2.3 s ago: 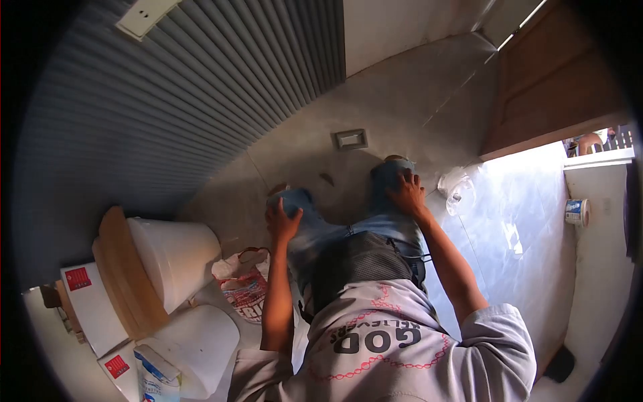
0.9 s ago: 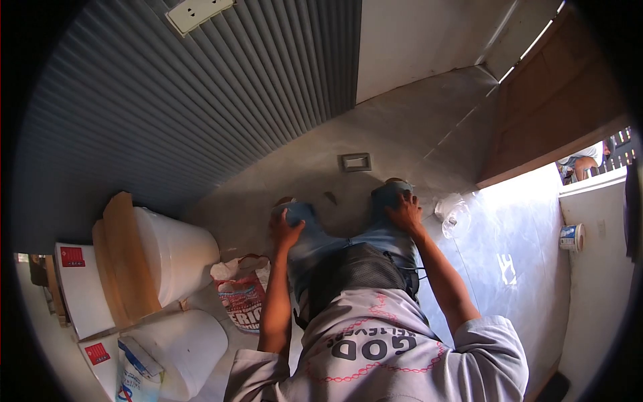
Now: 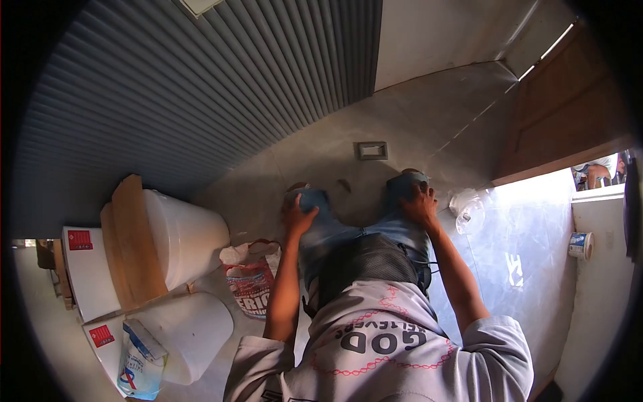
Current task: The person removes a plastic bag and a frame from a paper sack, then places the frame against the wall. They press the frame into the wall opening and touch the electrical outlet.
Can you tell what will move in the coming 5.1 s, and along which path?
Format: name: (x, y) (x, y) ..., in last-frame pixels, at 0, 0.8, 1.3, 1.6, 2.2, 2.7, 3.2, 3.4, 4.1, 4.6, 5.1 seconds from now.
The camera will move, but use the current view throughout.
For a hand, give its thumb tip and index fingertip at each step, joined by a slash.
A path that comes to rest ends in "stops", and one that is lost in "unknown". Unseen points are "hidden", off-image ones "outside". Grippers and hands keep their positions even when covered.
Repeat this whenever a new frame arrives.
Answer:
small dark scrap: (344, 186) hidden hidden (454, 187) (464, 209) (451, 201) hidden hidden hidden hidden hidden
right hand: (401, 202)/(415, 184) (345, 197)/(345, 193) (349, 191)/(344, 182) (444, 194)/(446, 184) (456, 206)/(459, 208) (441, 202)/(452, 197) (394, 215)/(408, 193) stops

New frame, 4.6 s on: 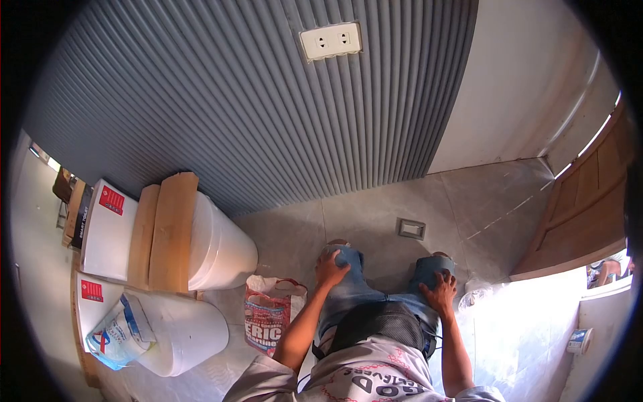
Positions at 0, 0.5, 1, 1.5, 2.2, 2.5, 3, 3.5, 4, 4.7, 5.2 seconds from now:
right hand: (420, 288)/(436, 273) (420, 288)/(436, 273) (420, 288)/(436, 273) (420, 288)/(436, 273) (420, 288)/(436, 273) (421, 287)/(437, 273) (421, 285)/(436, 269) (433, 267)/(440, 248) (423, 244)/(430, 220) (419, 240)/(422, 221) (419, 240)/(421, 222)

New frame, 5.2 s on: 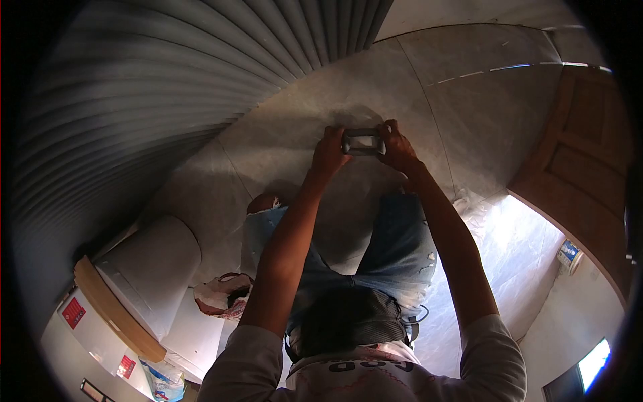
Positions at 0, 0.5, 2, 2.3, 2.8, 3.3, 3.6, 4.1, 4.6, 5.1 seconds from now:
gray rectangular outlet frame: (363, 142) (363, 142) (363, 164) (383, 144) (418, 186) (480, 236) (471, 233) (469, 259) (453, 258) (486, 262)
clear plastic bag: (468, 207) (468, 207) (468, 207) (468, 207) (468, 207) (468, 207) (468, 207) (468, 207) (461, 216) (469, 222)
left hand: (352, 158)/(345, 129) (351, 158)/(345, 128) (363, 177)/(367, 160) (360, 181)/(363, 165) (414, 187)/(419, 172) (476, 240)/(476, 222) (471, 233)/(465, 211) (481, 253)/(470, 234) (451, 243)/(451, 240) (471, 246)/(471, 245)
right hand: (380, 155)/(378, 127) (381, 155)/(378, 126) (361, 139)/(365, 142) (378, 150)/(371, 157) (410, 226)/(436, 192) (487, 251)/(487, 231) (480, 247)/(478, 233) (476, 257)/(476, 255) (465, 251)/(461, 245) (478, 262)/(490, 251)

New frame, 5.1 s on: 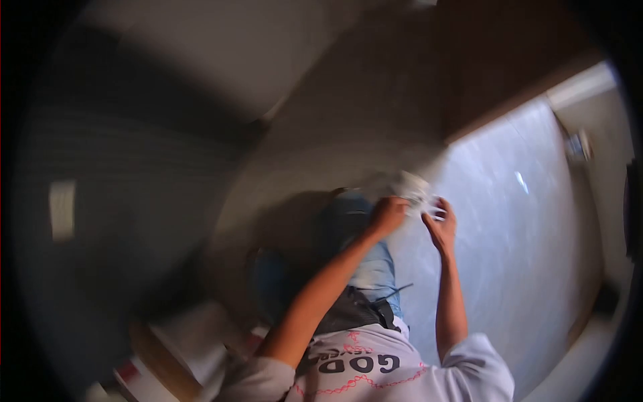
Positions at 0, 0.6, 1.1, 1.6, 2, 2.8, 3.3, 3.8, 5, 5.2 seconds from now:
clear plastic bag: (413, 192) (366, 149) (284, 201) (277, 254) (266, 345) (290, 369) (280, 369) hidden hidden hidden
red and white printed sack: (268, 359) (268, 359) (282, 307) (289, 315) (305, 335) (297, 340) (291, 342) (268, 324) hidden hidden
left hand: (403, 205)/(406, 205) (253, 284)/(231, 268) (232, 333)/(235, 340) (250, 370)/(237, 370) (260, 398)/(246, 385) outside/(241, 390) (248, 397)/(240, 386) (237, 369)/(238, 360) unknown
right hand: (421, 215)/(437, 199) (345, 183)/(350, 147) (238, 253)/(243, 229) (229, 292)/(233, 283) (232, 362)/(241, 354) (282, 381)/(278, 378) (275, 373)/(276, 369) (252, 274)/(248, 269) unknown

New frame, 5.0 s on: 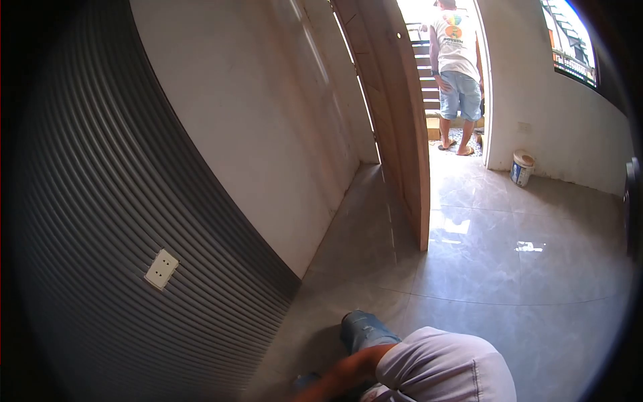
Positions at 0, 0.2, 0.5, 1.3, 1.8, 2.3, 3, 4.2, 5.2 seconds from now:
red and white printed sack: hidden hidden outside (230, 390) (221, 383) (220, 381) (203, 374) stops

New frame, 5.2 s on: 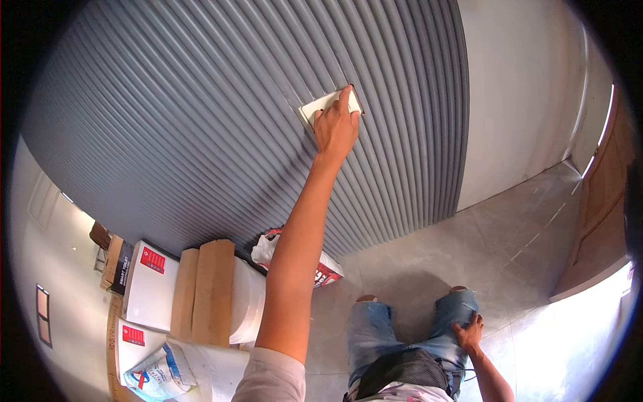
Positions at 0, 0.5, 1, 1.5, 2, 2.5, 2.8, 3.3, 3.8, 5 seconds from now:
left hand: (355, 113)/(346, 87) (361, 134)/(362, 109) (363, 138)/(359, 110) (362, 137)/(359, 108) (364, 137)/(360, 113) (389, 244)/(389, 229) (379, 317)/(366, 303) (380, 314)/(364, 299) stops

